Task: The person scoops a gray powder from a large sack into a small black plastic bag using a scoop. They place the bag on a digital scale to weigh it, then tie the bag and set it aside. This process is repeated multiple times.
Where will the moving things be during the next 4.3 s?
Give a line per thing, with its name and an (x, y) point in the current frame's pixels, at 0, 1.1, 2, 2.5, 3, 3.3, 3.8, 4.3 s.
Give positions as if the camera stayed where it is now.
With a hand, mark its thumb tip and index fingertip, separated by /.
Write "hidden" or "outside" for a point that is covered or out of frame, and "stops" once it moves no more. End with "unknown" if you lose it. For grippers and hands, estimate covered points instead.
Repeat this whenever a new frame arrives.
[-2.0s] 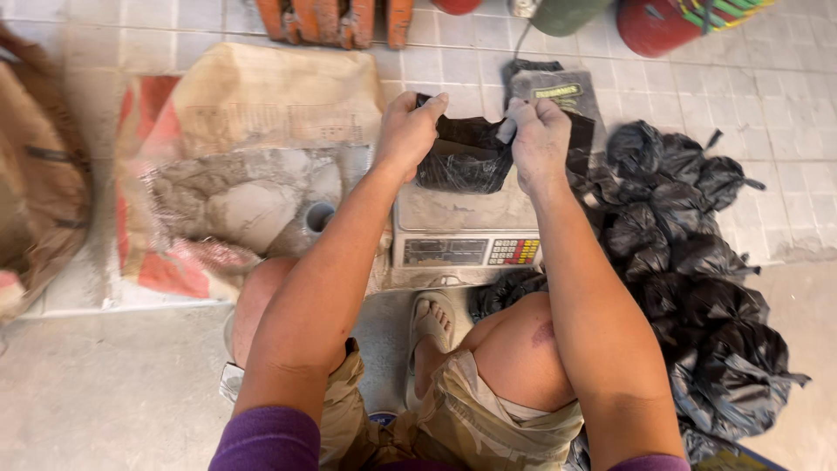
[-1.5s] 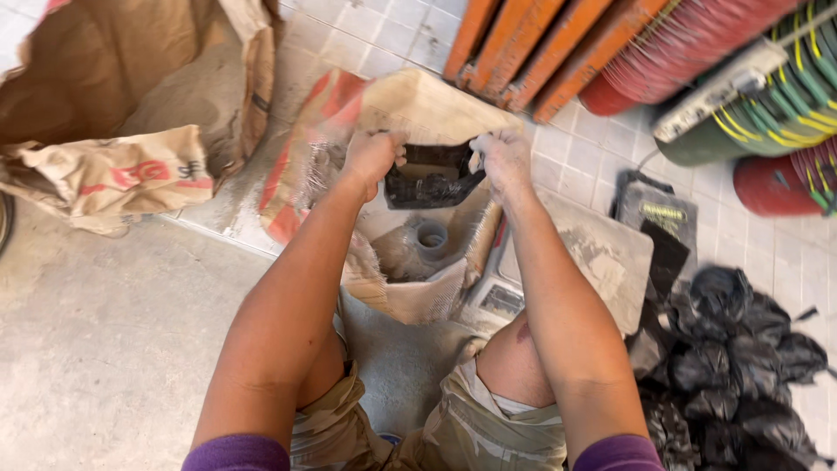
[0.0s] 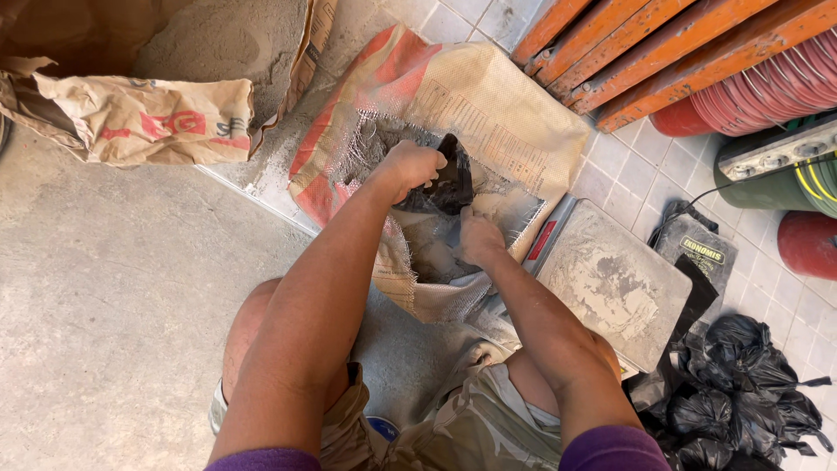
small black plastic bag: (442, 183) (446, 181) (451, 183) (451, 175) (447, 173) (457, 179) (607, 238) (682, 308)
gray cylindrical scoop: (451, 235) (476, 183) (516, 167) (440, 247) (448, 249) stops
left hand: (439, 160)/(437, 162) (440, 186)/(430, 148) (437, 173)/(422, 141) (437, 169)/(426, 138) (438, 170)/(435, 145) (449, 137)/(426, 121) (627, 194)/(607, 176) (699, 280)/(692, 273)
right hand: (461, 250)/(464, 213) (473, 186)/(488, 162) (505, 181)/(535, 160) (450, 239)/(472, 210) (493, 151)/(491, 149) (484, 163)/(492, 165) (661, 234)/(670, 231) (734, 312)/(740, 316)

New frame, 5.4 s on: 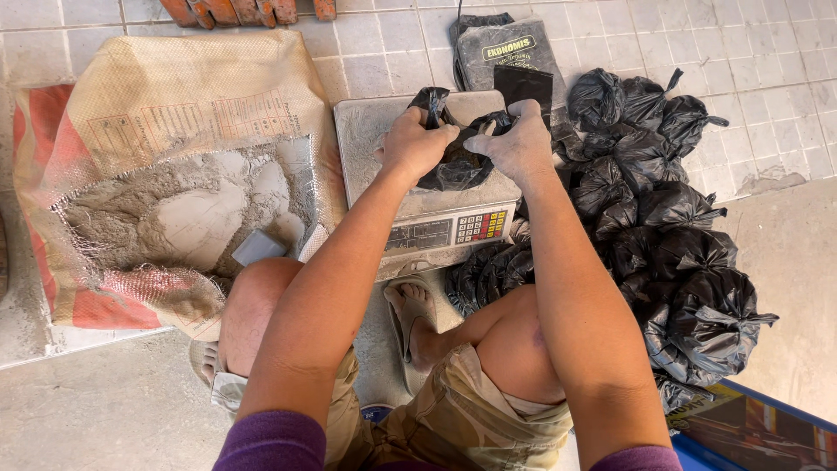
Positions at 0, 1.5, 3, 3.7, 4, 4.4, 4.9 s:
small black plastic bag: (458, 154) (450, 162) (443, 163) (449, 163) (445, 168) (440, 169) (437, 156)
left hand: (452, 125)/(443, 125) (447, 137)/(441, 112) (452, 109)/(450, 105) (449, 127)/(449, 122) (447, 128)/(454, 127) (443, 116)/(449, 117) (412, 109)/(411, 115)
right hand: (470, 144)/(508, 111) (448, 104)/(460, 115) (450, 116)/(454, 119) (457, 116)/(459, 101) (456, 138)/(453, 128) (458, 130)/(456, 123) (461, 157)/(468, 152)

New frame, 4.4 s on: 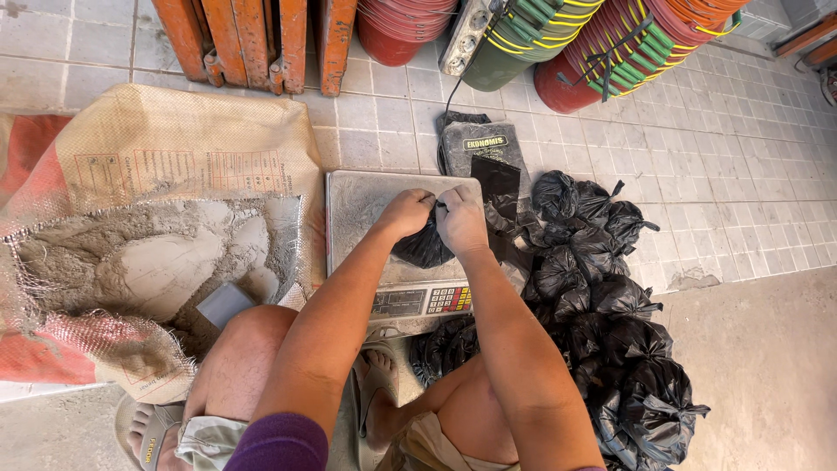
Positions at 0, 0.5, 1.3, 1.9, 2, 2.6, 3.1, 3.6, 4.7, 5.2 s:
small black plastic bag: (424, 241) (423, 229) (441, 239) (548, 334) (563, 353) (550, 404) (568, 406) (567, 405) hidden hidden
left hand: (433, 196)/(437, 197) (405, 185)/(403, 189) (444, 213)/(441, 213) (581, 302)/(588, 299) (608, 325)/(612, 326) (577, 372)/(574, 378) (568, 418)/(598, 369) (570, 409)/(587, 360) (507, 292)/(511, 271) (506, 278)/(507, 258)
right hand: (443, 208)/(442, 201) (444, 232)/(450, 229) (455, 219)/(457, 223) (588, 316)/(590, 322) (612, 337)/(613, 342) (584, 403)/(586, 388) (604, 388)/(605, 383) (619, 384)/(631, 387) (512, 288)/(519, 272) (501, 281)/(499, 281)

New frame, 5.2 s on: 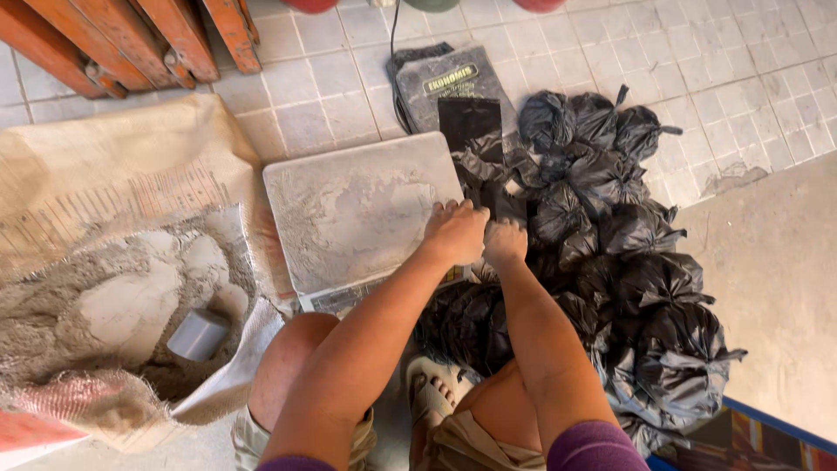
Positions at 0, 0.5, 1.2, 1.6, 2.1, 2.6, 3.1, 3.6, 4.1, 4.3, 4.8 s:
small black plastic bag: (505, 209) (533, 215) (557, 237) (557, 236) (611, 245) (602, 253) (493, 227) (437, 210) (443, 193) (437, 197) (460, 186)
left hand: (482, 245)/(482, 218) (486, 242)/(486, 208) (525, 276)/(538, 228) (525, 258)/(551, 207) (591, 260)/(590, 217) (554, 251)/(577, 245) (491, 191)/(476, 219) (421, 205)/(424, 203) (429, 209)/(427, 208) (423, 215)/(406, 209) (435, 213)/(416, 207)
right hand: (492, 237)/(491, 236) (544, 212)/(551, 218) (582, 218)/(599, 204) (583, 238)/(591, 219) (650, 236)/(650, 233) (633, 243)/(639, 241) (496, 258)/(511, 268) (452, 222)/(453, 211) (447, 211)/(443, 206) (518, 180)/(516, 192) (503, 184)/(497, 185)

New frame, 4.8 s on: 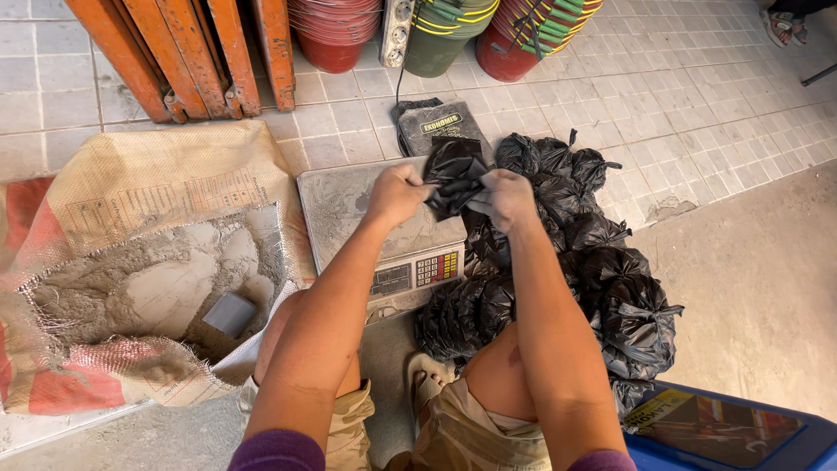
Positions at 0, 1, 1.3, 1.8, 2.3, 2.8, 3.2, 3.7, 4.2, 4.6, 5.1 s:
gray cylindrical scoop: (229, 314) (229, 314) (229, 314) (229, 314) (229, 314) (231, 316) (220, 321) (161, 305) (81, 309) (125, 335) (219, 325)
small black plastic bag: (454, 177) (418, 198) (366, 222) (288, 194) (179, 241) (129, 247) (120, 263) (138, 256) (134, 261) (132, 270) (152, 267)
left hand: (437, 191)/(422, 190) (383, 194)/(387, 169) (342, 196)/(359, 189) (241, 210)/(243, 197) (134, 266)/(112, 235) (87, 287)/(75, 250) (101, 281)/(75, 250) (126, 278)/(105, 249) (130, 278)/(110, 252) (117, 294)/(100, 261) (126, 291)/(109, 264)
right hand: (485, 172)/(481, 174) (428, 210)/(435, 204) (345, 249)/(358, 206) (297, 240)/(296, 185) (198, 266)/(184, 239) (209, 318)/(227, 286) (207, 341)/(214, 303) (173, 316)/(172, 303) (95, 330)/(53, 296) (139, 336)/(106, 324) (213, 340)/(190, 314)

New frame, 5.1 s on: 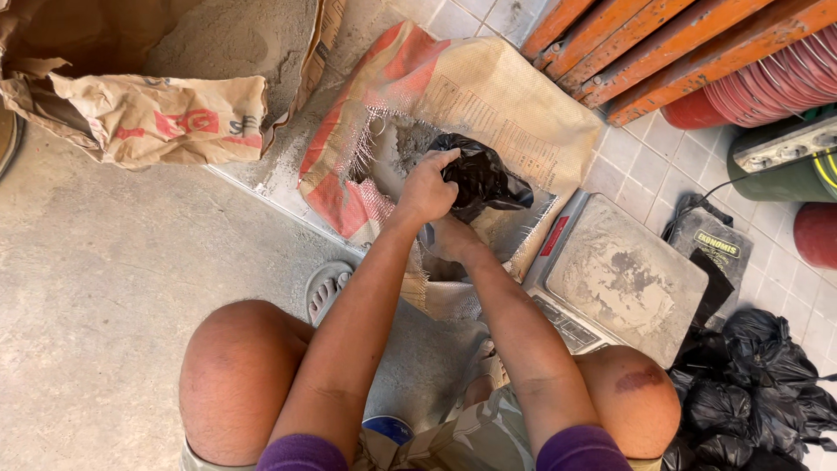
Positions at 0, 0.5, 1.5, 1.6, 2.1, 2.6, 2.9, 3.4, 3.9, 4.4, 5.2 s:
gray cylindrical scoop: (429, 235) (438, 254) (513, 221) (519, 211) (472, 194) (456, 177) (515, 197) (492, 231) (475, 248) (438, 257) (463, 237)
small black plastic bag: (481, 178) (490, 198) (474, 187) (474, 194) (459, 193) (440, 194) (469, 188) (511, 173) (473, 175) stops
left hand: (453, 180)/(457, 149) (454, 199)/(458, 172) (442, 208)/(448, 175) (443, 213)/(448, 176) (437, 219)/(442, 175) (424, 209)/(429, 168) (451, 196)/(451, 155) (501, 185)/(505, 136) (444, 182)/(438, 140) (455, 176)/(444, 164) (447, 181)/(446, 180)
right hand: (425, 245)/(423, 211) (442, 274)/(435, 231) (525, 223)/(514, 215) (533, 212)/(522, 200) (458, 205)/(493, 178) (463, 201)/(467, 169) (501, 208)/(538, 192) (487, 250)/(508, 222) (465, 266)/(485, 240) (421, 270)/(445, 246) (476, 241)/(473, 234)

